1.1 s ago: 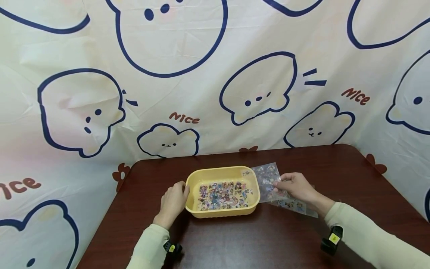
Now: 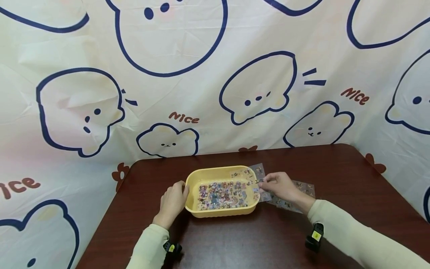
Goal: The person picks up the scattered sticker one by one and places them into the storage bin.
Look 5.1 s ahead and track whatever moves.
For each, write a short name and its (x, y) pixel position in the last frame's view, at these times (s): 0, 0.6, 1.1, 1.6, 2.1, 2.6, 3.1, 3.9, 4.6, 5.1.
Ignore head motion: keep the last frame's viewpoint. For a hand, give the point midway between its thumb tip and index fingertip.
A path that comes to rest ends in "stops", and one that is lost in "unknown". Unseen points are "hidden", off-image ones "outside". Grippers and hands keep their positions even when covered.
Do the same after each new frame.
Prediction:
clear sticker sheet: (250, 184) (243, 185) (237, 189) (236, 190) (235, 192) (234, 192) (232, 192) (229, 193) stops
right hand: (257, 186) (250, 187) (244, 188) (242, 185) (246, 179) (247, 181) (244, 182) (246, 183) (251, 184) (256, 184)

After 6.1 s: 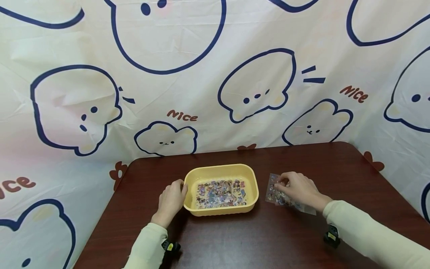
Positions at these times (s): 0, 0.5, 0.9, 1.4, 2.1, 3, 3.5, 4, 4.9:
right hand: (272, 185) (279, 181) (284, 180) (288, 184) (289, 187) (289, 188) (288, 183) (289, 182) (294, 180)

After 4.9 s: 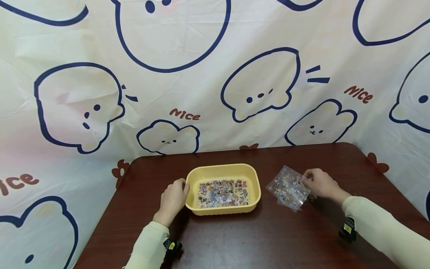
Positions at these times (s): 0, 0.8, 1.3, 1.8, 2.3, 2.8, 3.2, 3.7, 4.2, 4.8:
clear sticker sheet: (288, 188) (289, 183) (287, 179) (287, 174) (282, 171) (276, 171) (268, 175) (258, 177) (250, 179) (243, 180)
right hand: (297, 181) (300, 181) (299, 177) (298, 172) (295, 170) (288, 170) (279, 173) (269, 176) (261, 180) (254, 182)

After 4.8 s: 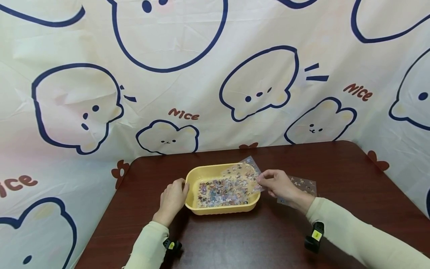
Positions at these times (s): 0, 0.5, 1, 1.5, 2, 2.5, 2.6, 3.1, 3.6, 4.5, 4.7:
clear sticker sheet: (242, 179) (237, 182) (232, 184) (227, 185) (222, 188) (217, 193) stops
right hand: (254, 181) (248, 182) (242, 181) (237, 182) (231, 185) (230, 186) (231, 186) (235, 182) (241, 178) (254, 174) (257, 174)

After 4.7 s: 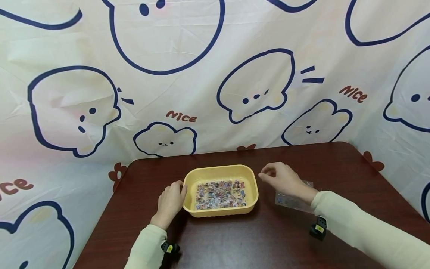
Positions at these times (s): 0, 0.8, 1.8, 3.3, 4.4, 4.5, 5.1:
right hand: (255, 176) (269, 177) (282, 179) (292, 186) (292, 187) (293, 188) (297, 187)

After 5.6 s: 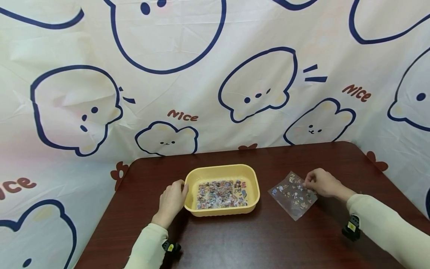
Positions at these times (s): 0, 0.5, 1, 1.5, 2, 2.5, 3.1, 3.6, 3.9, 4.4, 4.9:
clear sticker sheet: (293, 195) (293, 191) (290, 185) (287, 183) (284, 182) (281, 181) (274, 180) (265, 180) (260, 181) (252, 181) (245, 183)
right hand: (300, 187) (300, 183) (298, 180) (297, 177) (292, 176) (289, 174) (282, 174) (272, 176) (266, 177) (259, 178) (252, 181)

